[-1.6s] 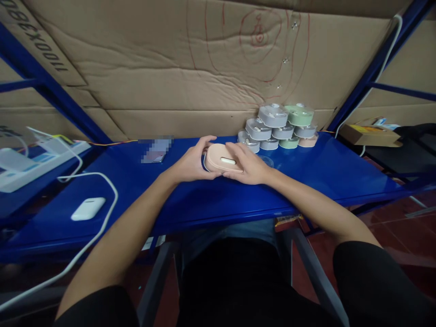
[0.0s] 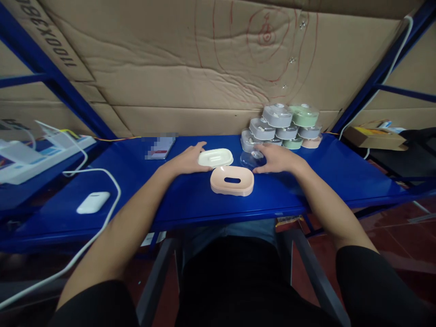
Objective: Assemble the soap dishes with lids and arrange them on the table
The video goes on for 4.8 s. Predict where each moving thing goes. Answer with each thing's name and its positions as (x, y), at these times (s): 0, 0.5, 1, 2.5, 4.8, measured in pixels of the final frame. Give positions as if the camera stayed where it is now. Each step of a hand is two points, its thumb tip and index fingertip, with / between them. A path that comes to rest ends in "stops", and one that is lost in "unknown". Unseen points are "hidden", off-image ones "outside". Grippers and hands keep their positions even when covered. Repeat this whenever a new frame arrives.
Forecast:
pink slotted soap tray: (232, 181) (230, 181) (229, 180) (233, 172) (278, 102)
clear lid of pink dish: (253, 159) (229, 173) (228, 174) (234, 167) (279, 93)
green slotted soap tray: (305, 116) (305, 116) (305, 116) (305, 116) (289, 118)
clear lid of green dish: (305, 110) (305, 110) (305, 110) (305, 110) (291, 113)
grey slotted soap tray: (310, 133) (310, 133) (310, 133) (310, 133) (295, 133)
clear lid of grey dish: (312, 128) (312, 128) (312, 128) (312, 128) (297, 129)
grey lidded soap dish: (278, 115) (278, 115) (278, 115) (278, 115) (261, 116)
grey lidded soap dish: (262, 129) (262, 129) (262, 129) (262, 129) (246, 130)
grey lidded soap dish: (287, 132) (287, 132) (287, 132) (287, 132) (270, 133)
grey lidded soap dish: (250, 142) (250, 142) (250, 142) (250, 142) (236, 144)
grey lidded soap dish: (274, 143) (274, 143) (274, 143) (274, 143) (257, 145)
green lidded soap dish: (293, 144) (293, 144) (293, 144) (293, 144) (278, 144)
pink lidded soap dish: (312, 143) (312, 143) (312, 143) (312, 143) (297, 143)
left hand: (213, 170)/(207, 144) (212, 170)/(208, 144) (212, 170)/(209, 144) (232, 183)/(231, 159) (221, 162)/(217, 148)
right hand: (253, 172)/(252, 152) (225, 190)/(223, 164) (225, 194)/(221, 166) (239, 190)/(229, 157) (309, 117)/(292, 126)

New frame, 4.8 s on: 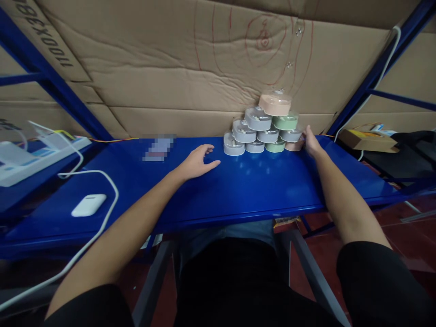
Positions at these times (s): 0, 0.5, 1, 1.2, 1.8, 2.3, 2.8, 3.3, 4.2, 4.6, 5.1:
pink slotted soap tray: (275, 104) (243, 104) (220, 104) (220, 103) (221, 98) (227, 134) (232, 168) (229, 168) (229, 169) (238, 171) (236, 185)
clear lid of pink dish: (276, 96) (243, 96) (220, 95) (220, 94) (221, 89) (227, 128) (232, 162) (257, 152) (266, 162) (263, 161) (259, 160)
green slotted soap tray: (285, 121) (256, 121) (237, 122) stops
clear lid of green dish: (288, 115) (258, 114) (238, 114) stops
grey slotted soap tray: (292, 135) (264, 136) (247, 136) stops
clear lid of grey dish: (294, 131) (266, 130) (249, 129) stops
grey lidded soap dish: (258, 118) (227, 119) (206, 120) stops
grey lidded soap dish: (244, 132) (215, 133) (195, 134) stops
grey lidded soap dish: (268, 134) (239, 135) (220, 136) stops
grey lidded soap dish: (234, 145) (205, 146) (191, 148) (187, 148) stops
grey lidded soap dish: (255, 146) (228, 147) (211, 148) stops
green lidded soap dish: (275, 145) (250, 147) (233, 148) stops
pink lidded soap dish: (294, 144) (270, 145) (254, 146) stops
left hand: (219, 163)/(215, 150) (204, 156)/(197, 144) (196, 153)/(185, 144) (195, 153)/(183, 145) (192, 147)/(194, 142) (200, 144)/(201, 139) (227, 183)/(226, 154) (224, 182)/(221, 161) (224, 186)/(226, 152) (215, 178)/(216, 148) (219, 177)/(217, 150)

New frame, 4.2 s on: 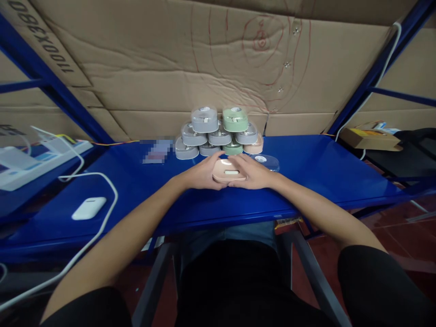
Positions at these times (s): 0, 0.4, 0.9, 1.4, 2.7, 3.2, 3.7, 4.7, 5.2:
pink slotted soap tray: (229, 171) (238, 173) (236, 186) (236, 186) (231, 187) (234, 180) (237, 170) (287, 149) (272, 141)
clear lid of pink dish: (266, 163) (262, 162) (258, 161) (259, 154) (231, 181) (235, 173) (238, 164) (287, 144) (272, 136)
white base of pink dish: hidden (213, 166) (219, 164) (219, 165) (218, 164) (216, 166) (230, 183) hidden hidden
left hand: (224, 187)/(226, 153) (215, 180)/(216, 150) (219, 178)/(217, 151) (219, 177)/(218, 152) (219, 177)/(218, 157) (219, 181)/(220, 152) (235, 189)/(231, 155) (230, 184)/(230, 159) (230, 185)/(231, 160)
right hand: (227, 188)/(223, 159) (239, 190)/(231, 155) (244, 162)/(244, 149) (255, 170)/(249, 149) (233, 200)/(221, 173) (238, 196)/(226, 162) (236, 185)/(231, 153) (276, 157)/(291, 144) (271, 153)/(276, 133)

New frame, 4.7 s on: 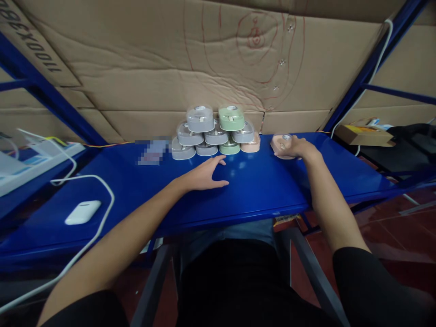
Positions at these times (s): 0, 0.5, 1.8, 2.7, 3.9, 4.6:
pink slotted soap tray: (284, 147) (270, 140) stops
clear lid of pink dish: (284, 142) (270, 134) stops
green slotted soap tray: (231, 119) (231, 119) (235, 155) (217, 166) (228, 162) (232, 181)
clear lid of green dish: (231, 112) (231, 112) (235, 146) (255, 160) hidden (251, 157)
white base of green dish: hidden hidden hidden hidden (215, 174) (215, 163)
left hand: (228, 184)/(228, 158) (228, 184)/(228, 160) (224, 170)/(218, 140) (209, 182)/(216, 156) (212, 182)/(217, 150) (210, 176)/(210, 150)
right hand: (274, 156)/(288, 142) (268, 152)/(273, 131) (244, 162)/(234, 138) (266, 174)/(250, 154) (227, 178)/(225, 150) (246, 166)/(250, 153)

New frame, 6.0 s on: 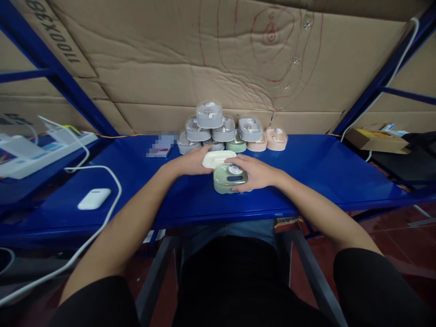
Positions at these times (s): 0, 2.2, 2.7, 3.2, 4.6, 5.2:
green slotted soap tray: (230, 180) (299, 160) (295, 140) stops
clear lid of green dish: (231, 174) (301, 155) (295, 135) stops
grey slotted soap tray: (250, 131) (250, 131) (250, 131) (250, 131) (228, 165) (231, 171)
clear lid of grey dish: (250, 124) (250, 124) (250, 124) (250, 124) (257, 154) (272, 158)
left hand: (215, 173)/(216, 149) (229, 177)/(229, 158) (229, 177)/(229, 159) (229, 177)/(230, 160) (222, 180)/(226, 151) (224, 187)/(233, 155)
right hand: (231, 192)/(222, 164) (296, 171)/(300, 149) (289, 149)/(300, 135) unknown

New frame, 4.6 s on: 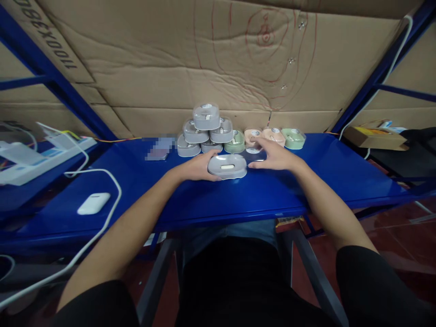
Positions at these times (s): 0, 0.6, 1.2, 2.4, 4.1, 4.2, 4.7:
grey slotted soap tray: (227, 166) (230, 172) (237, 176) (232, 182) (239, 172) (258, 172) hidden
clear lid of grey dish: (255, 154) (270, 158) (270, 158) (232, 175) (239, 166) (259, 166) hidden
left hand: (221, 181)/(224, 152) (223, 188)/(232, 156) (211, 177)/(214, 148) (212, 176)/(215, 149) (232, 186)/(234, 158) (231, 184)/(233, 161) (230, 183)/(233, 163)
right hand: (246, 168)/(244, 143) (231, 188)/(226, 160) (240, 194)/(228, 160) (231, 193)/(225, 168) (245, 189)/(233, 156) (262, 188)/(257, 155) unknown

